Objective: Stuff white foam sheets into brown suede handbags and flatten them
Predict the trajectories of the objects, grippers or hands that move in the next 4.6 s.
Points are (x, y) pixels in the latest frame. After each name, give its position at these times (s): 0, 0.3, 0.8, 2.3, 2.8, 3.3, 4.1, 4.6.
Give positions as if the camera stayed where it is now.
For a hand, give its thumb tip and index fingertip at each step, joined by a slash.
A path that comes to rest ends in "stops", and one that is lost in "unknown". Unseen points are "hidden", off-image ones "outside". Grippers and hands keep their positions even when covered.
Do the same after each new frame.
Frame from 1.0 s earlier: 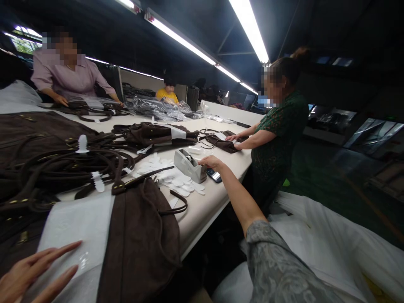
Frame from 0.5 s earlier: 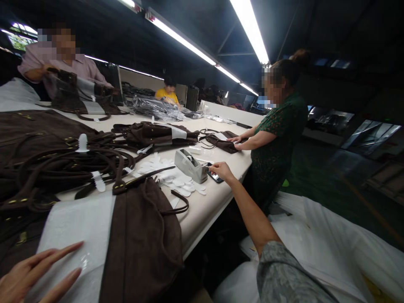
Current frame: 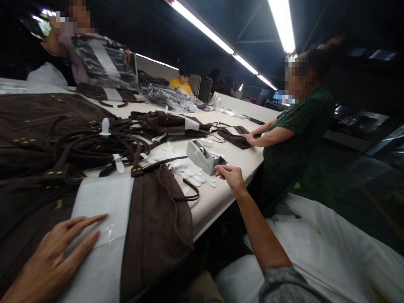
brown suede handbag with white foam band: (101, 231) (44, 267) (39, 269) hidden hidden (79, 246) (36, 269) (33, 273)
piece of clear tape: (215, 171) (137, 233) (82, 250) (92, 238) stops
piece of clear tape: hidden hidden hidden hidden (218, 156) (212, 175) (51, 267) (60, 262)
left hand: (92, 233)/(105, 215) (96, 235)/(106, 218) (78, 245)/(96, 222) unknown
right hand: (215, 168)/(213, 172) (129, 235)/(135, 231) (69, 252)/(76, 246) (212, 152)/(214, 157) (220, 157)/(221, 161) (211, 170)/(209, 173) (61, 258)/(55, 259) (70, 259)/(77, 244)

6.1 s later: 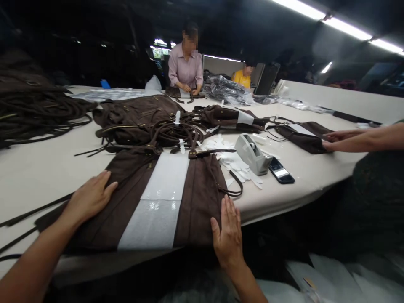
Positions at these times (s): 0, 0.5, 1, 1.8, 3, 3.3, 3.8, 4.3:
brown suede handbag with white foam band: (151, 200) (151, 206) (144, 202) (146, 207) (137, 206) (131, 208) (163, 210) (114, 217)
right hand: (215, 221)/(223, 200) (222, 200)/(224, 204) (197, 187)/(202, 193) (206, 182)/(211, 181) (207, 171)/(215, 166) (199, 181)/(203, 172) (204, 171)/(208, 164) (110, 166)/(82, 161)

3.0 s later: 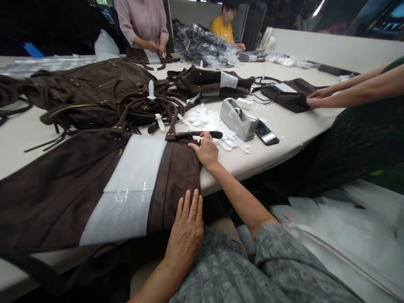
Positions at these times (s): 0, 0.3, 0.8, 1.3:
brown suede handbag with white foam band: (117, 189) (112, 193) (152, 188) (91, 204)
left hand: (199, 217)/(201, 197) (194, 223)/(201, 206) outside outside
right hand: (191, 143)/(199, 137) (184, 154)/(188, 145) (186, 143)/(191, 136) (68, 153)/(22, 151)

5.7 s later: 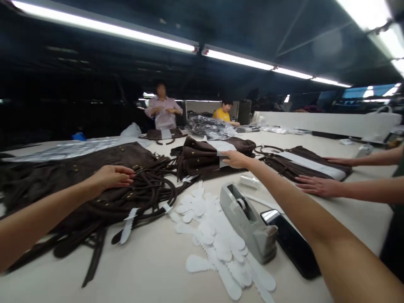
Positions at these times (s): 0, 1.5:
brown suede handbag with white foam band: (215, 150) (160, 166)
brown suede handbag: (82, 173) (9, 204)
left hand: (134, 176)/(136, 173) (4, 279)/(12, 277)
right hand: (224, 160)/(220, 153) (72, 219)/(87, 210)

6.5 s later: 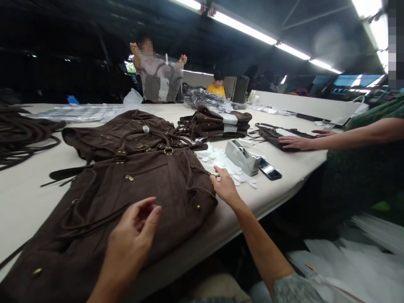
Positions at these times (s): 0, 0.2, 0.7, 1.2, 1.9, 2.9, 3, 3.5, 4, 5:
brown suede handbag: (123, 210) (124, 207) (133, 216) (111, 229) (111, 231) (100, 239) (103, 243) (109, 232) (117, 219) (141, 216)
right hand: (211, 176)/(208, 169) (204, 183)/(197, 184) (195, 195)/(195, 195) (181, 189)/(178, 193) (189, 210)/(194, 207) (194, 168)/(188, 170) (193, 166)/(189, 172) (181, 176)/(182, 176) (189, 165)/(191, 160) (98, 190)/(99, 190)

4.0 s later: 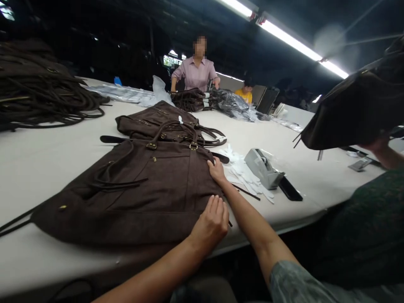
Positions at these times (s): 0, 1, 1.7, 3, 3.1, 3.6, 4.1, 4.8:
brown suede handbag: (142, 192) (165, 196) (168, 205) (169, 203) (170, 205) (170, 206) (163, 209) (162, 206)
left hand: (225, 213)/(227, 203) (104, 188)/(85, 189) (81, 204)/(88, 206) (71, 240)/(77, 222) (72, 241)/(76, 221) (70, 240)/(76, 222) (61, 233)/(59, 215) (65, 221)/(65, 232)
right hand: (210, 162)/(212, 158) (139, 162)/(138, 163) (139, 158)/(133, 164) (125, 169)/(124, 162) (122, 167)/(123, 164) (130, 149)/(121, 148) (129, 173)/(117, 178) (119, 167)/(119, 169)

